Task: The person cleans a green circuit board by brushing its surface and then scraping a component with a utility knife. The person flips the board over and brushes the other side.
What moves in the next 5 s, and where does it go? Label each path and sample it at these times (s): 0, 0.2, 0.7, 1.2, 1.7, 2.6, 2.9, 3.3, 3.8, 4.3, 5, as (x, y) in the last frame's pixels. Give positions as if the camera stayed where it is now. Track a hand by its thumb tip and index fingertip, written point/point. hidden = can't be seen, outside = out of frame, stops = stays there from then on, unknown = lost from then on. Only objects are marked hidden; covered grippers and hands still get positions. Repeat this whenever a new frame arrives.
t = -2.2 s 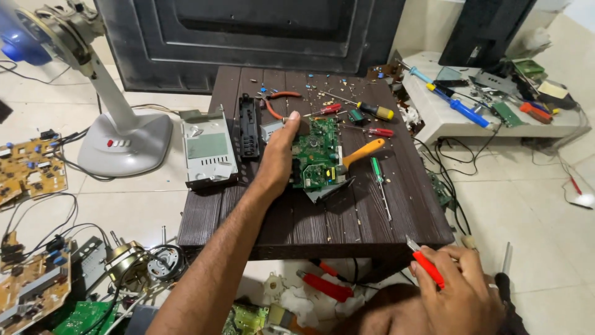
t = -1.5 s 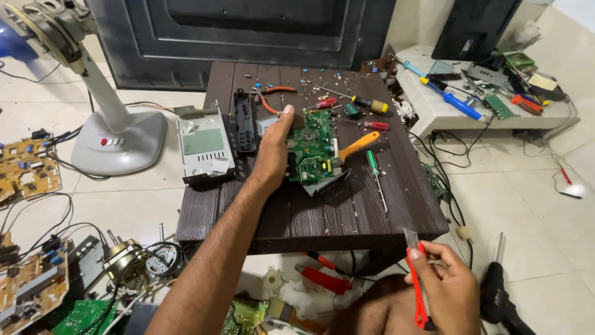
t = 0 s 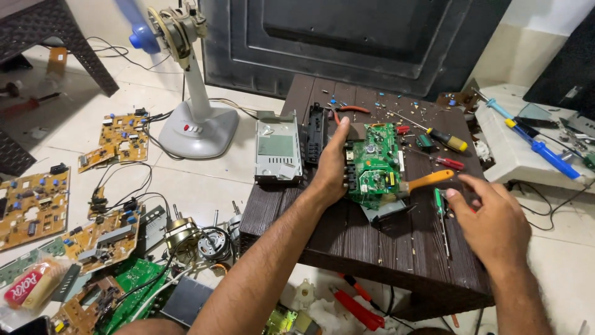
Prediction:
red utility knife: hidden (458, 199) (471, 217) (488, 241) stops
orange-handled paintbrush: (418, 183) (418, 183) (415, 184) (511, 162) (424, 154) (396, 196) (395, 202) (414, 187) (393, 204) (388, 222) (420, 209)
left hand: (344, 121)/(353, 121) (344, 123)/(346, 117) (344, 121)/(346, 120) (344, 123)/(347, 120) (346, 124)/(351, 123) (348, 124)/(359, 129) (349, 122)/(373, 132) (352, 126)/(359, 128) (349, 124)/(372, 149) (352, 124)/(364, 156) (350, 127)/(359, 126)
right hand: (452, 194)/(458, 179) (438, 191)/(438, 168) (430, 188)/(429, 174) (539, 183)/(537, 162) (454, 171)/(447, 156) (412, 215)/(407, 194) (412, 220)/(407, 203) (428, 206)/(427, 190) (408, 223)/(403, 208) (399, 238)/(397, 223) (433, 230)/(441, 212)

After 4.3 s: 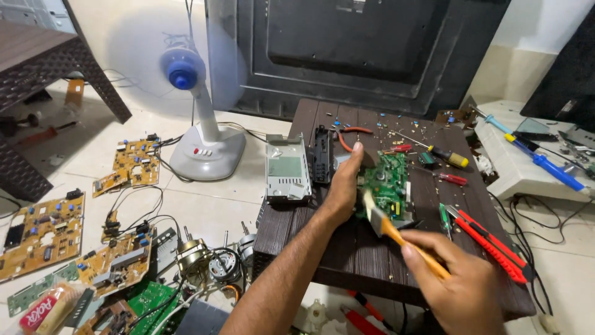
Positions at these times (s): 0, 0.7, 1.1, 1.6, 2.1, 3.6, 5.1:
red utility knife: (492, 245) (492, 245) (492, 245) (492, 245) (492, 245) (492, 245) (516, 231)
orange-handled paintbrush: (396, 235) (425, 222) (396, 209) (422, 205) (400, 244) (455, 197) (429, 239)
left hand: (357, 144)/(369, 173) (355, 146)/(363, 145) (356, 145)/(379, 153) (356, 145)/(382, 161) (358, 147)/(363, 147) (356, 144)/(380, 168) (349, 143)/(346, 140)
right hand: (408, 251)/(404, 236) (439, 241)/(446, 224) (415, 222)/(404, 213) (452, 224)/(441, 213) (430, 246)/(415, 243) (470, 217)/(470, 207) (521, 231)/(523, 219)

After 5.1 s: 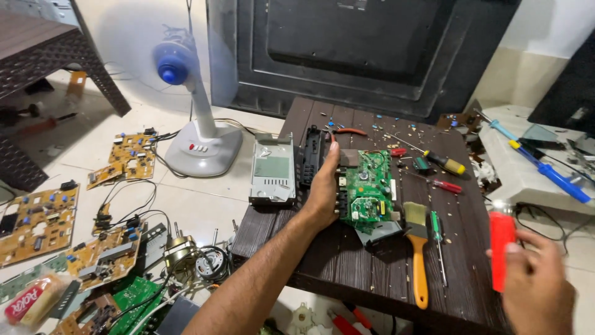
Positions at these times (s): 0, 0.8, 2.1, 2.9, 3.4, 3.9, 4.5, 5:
red utility knife: (502, 248) (498, 152) (445, 119) (424, 127) (417, 128) (422, 128) (432, 133) (435, 130)
green circuit board: (368, 189) (370, 192) (379, 182) (373, 177) stops
left hand: (333, 146)/(334, 142) (336, 146)/(339, 146) (356, 132)/(379, 156) (344, 138)/(367, 154) (343, 137)/(364, 147) (342, 136)/(365, 148) (340, 136)/(365, 143) (343, 136)/(349, 144)
right hand: (513, 246)/(516, 233) (524, 148)/(505, 160) (449, 125)/(434, 130) (428, 132)/(429, 136) (425, 134)/(428, 136) (424, 132)/(424, 137) stops

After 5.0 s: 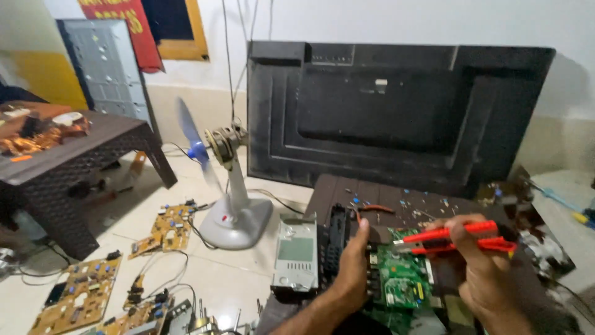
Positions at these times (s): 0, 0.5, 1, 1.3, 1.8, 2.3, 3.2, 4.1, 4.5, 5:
red utility knife: (454, 239) (460, 239) (458, 239) (460, 240) (465, 240) stops
left hand: (365, 222)/(374, 227) (364, 225)/(364, 221) (364, 226)/(365, 222) (365, 225)/(362, 222) (364, 225)/(361, 221) (364, 225)/(361, 221) (364, 224)/(361, 221) (363, 225)/(361, 220) (364, 224)/(367, 222) (363, 225)/(360, 220)
right hand: (454, 224)/(449, 225) (460, 227)/(456, 229) (457, 226)/(454, 230) (458, 227)/(455, 227) (461, 226)/(459, 229) stops

